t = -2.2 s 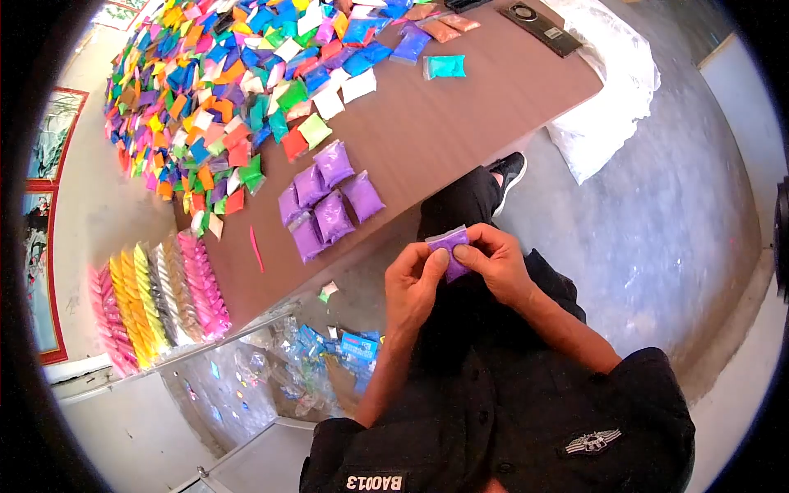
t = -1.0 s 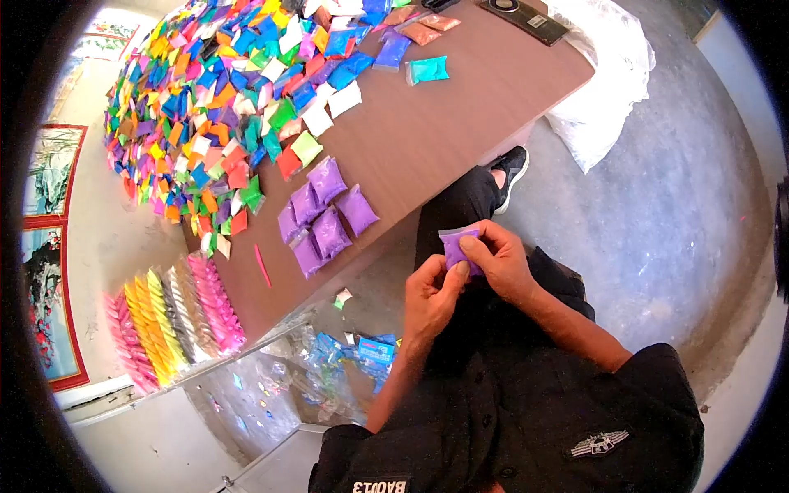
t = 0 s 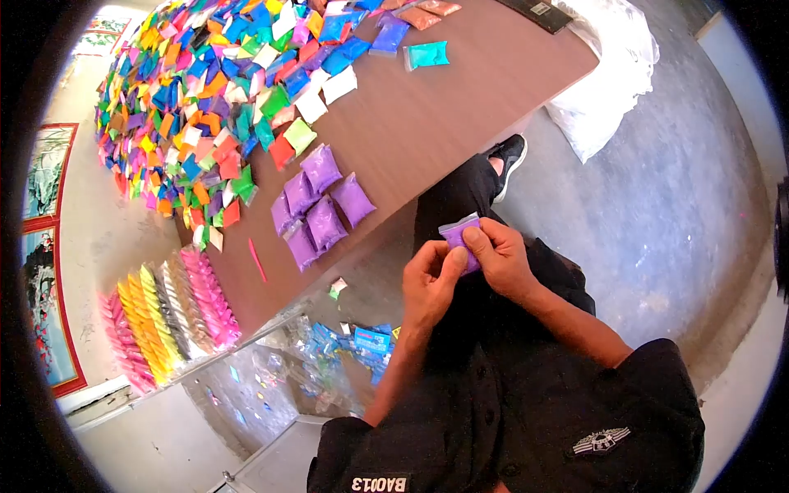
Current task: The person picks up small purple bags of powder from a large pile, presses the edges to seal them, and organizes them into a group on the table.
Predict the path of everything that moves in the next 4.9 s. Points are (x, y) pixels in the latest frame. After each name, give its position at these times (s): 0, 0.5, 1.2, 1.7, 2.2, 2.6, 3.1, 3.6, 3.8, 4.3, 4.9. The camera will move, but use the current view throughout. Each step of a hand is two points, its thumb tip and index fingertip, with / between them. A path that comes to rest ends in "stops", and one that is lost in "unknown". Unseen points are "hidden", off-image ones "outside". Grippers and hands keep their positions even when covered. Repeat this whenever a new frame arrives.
small purple zip bag: (464, 243) (458, 252) (460, 268) (457, 253) (456, 249) (452, 247) (455, 244) (453, 250) (454, 251) (447, 260) (432, 278)
left hand: (459, 249)/(458, 254) (456, 255)/(454, 263) (446, 252)/(449, 258) (459, 253)/(458, 254) (455, 253)/(456, 263) (454, 258)/(449, 271) (460, 257)/(459, 267) (453, 255)/(447, 271) (454, 256)/(449, 269) (440, 257)/(441, 261) (422, 269)/(423, 269)
right hand: (470, 232)/(465, 244) (462, 242)/(459, 246) (460, 244)/(457, 249) (465, 235)/(460, 239) (462, 236)/(458, 243) (459, 241)/(454, 252) (465, 237)/(459, 249) (461, 241)/(452, 248) (460, 241)/(453, 246) (451, 249)/(445, 251) (427, 257)/(427, 259)

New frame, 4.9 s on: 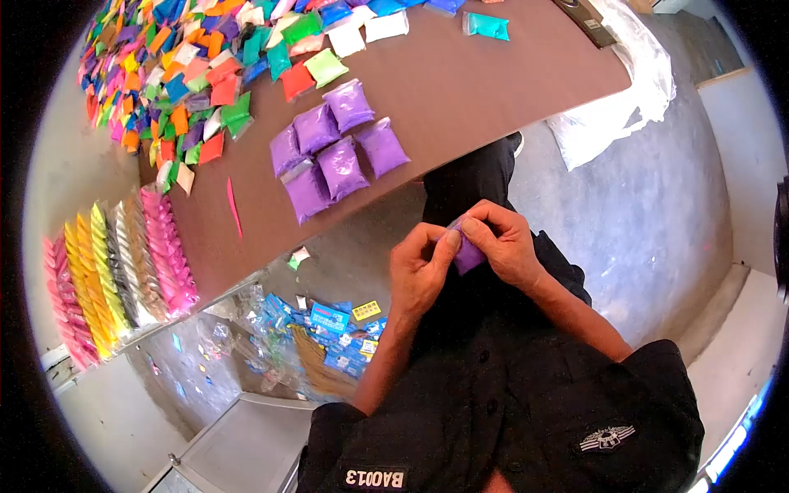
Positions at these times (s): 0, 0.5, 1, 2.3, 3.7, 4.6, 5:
small purple zip bag: (465, 248) (438, 240) (447, 234) (469, 238) stops
left hand: (455, 237)/(452, 238) (433, 236)/(432, 236) (450, 236)/(447, 235) (470, 228)/(464, 230) (467, 228)/(465, 231) stops
right hand: (466, 224)/(461, 227) (450, 242)/(442, 235) (462, 234)/(453, 229) (481, 238)/(475, 237) stops

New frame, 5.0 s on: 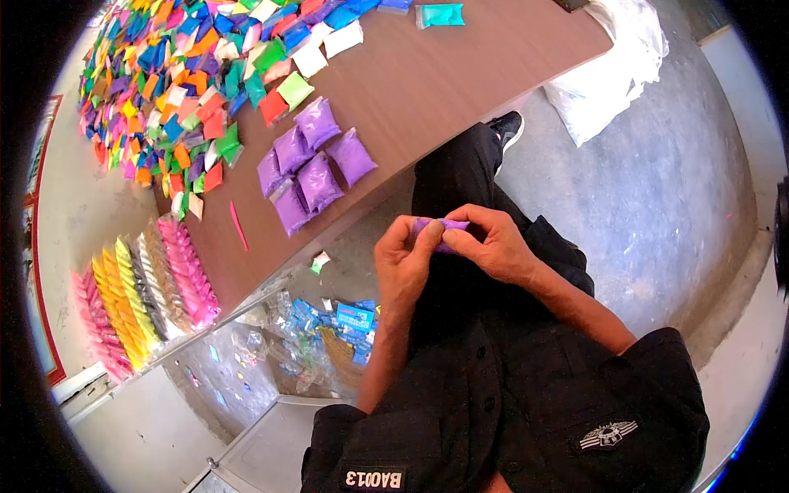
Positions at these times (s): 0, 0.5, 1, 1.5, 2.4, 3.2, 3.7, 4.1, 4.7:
small purple zip bag: (441, 232) (444, 227) (445, 224) (444, 234) (466, 226) (454, 225) (447, 230) (446, 226) (450, 231)
left hand: (434, 225)/(435, 228) (431, 223)/(433, 223) (434, 224)/(434, 229) (429, 222)/(432, 227) (453, 218)/(452, 230) (442, 212)/(446, 222) (428, 212)/(433, 209) (450, 231)/(446, 218) (456, 229)/(452, 223)
right hand: (448, 236)/(445, 230) (452, 229)/(446, 227) (455, 226)/(448, 221) (460, 230)/(454, 216) (434, 450)/(417, 448) (468, 265)/(449, 239) (466, 238)/(454, 217) (457, 246)/(450, 229) (462, 238)/(456, 228)

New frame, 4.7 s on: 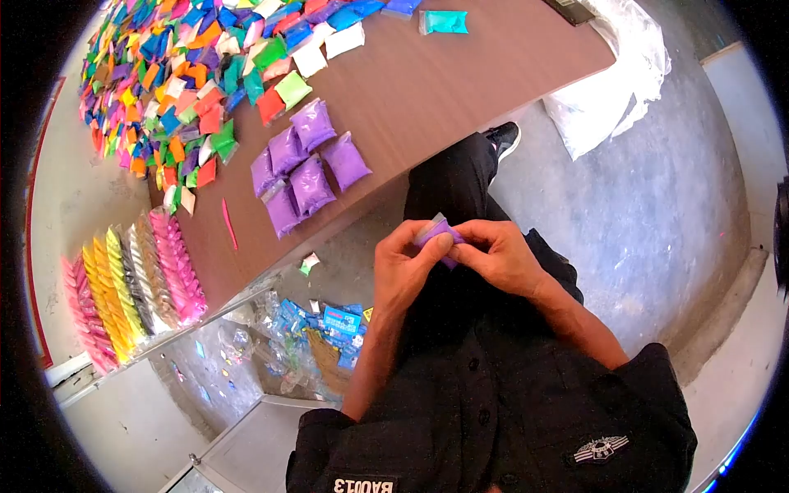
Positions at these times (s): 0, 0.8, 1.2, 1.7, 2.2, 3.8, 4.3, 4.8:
small purple zip bag: (441, 240) (443, 254) (443, 218) (462, 193) (504, 132) hidden (437, 182) (453, 155)
left hand: (447, 239)/(444, 233) (438, 237)/(436, 238) (442, 236)/(443, 234) (457, 213)/(454, 204) (507, 157)/(497, 153) (418, 179)/(432, 176) (459, 181)/(454, 159) (439, 174)/(443, 174)
right hand: (452, 249)/(447, 238) (449, 255)/(444, 252) (458, 229)/(449, 220) (476, 203)/(465, 197) (518, 143)/(502, 139) (438, 190)/(428, 181) (449, 159)/(444, 151) (461, 158)/(448, 161)

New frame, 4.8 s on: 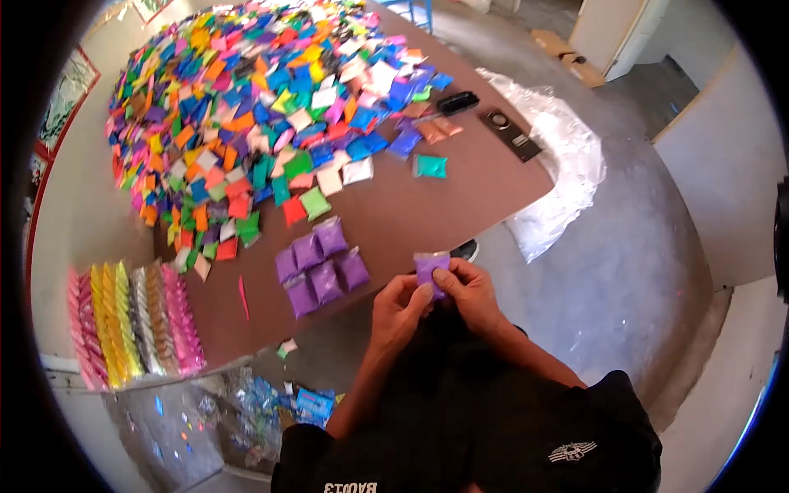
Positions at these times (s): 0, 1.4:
small purple zip bag: (433, 272) (423, 296)

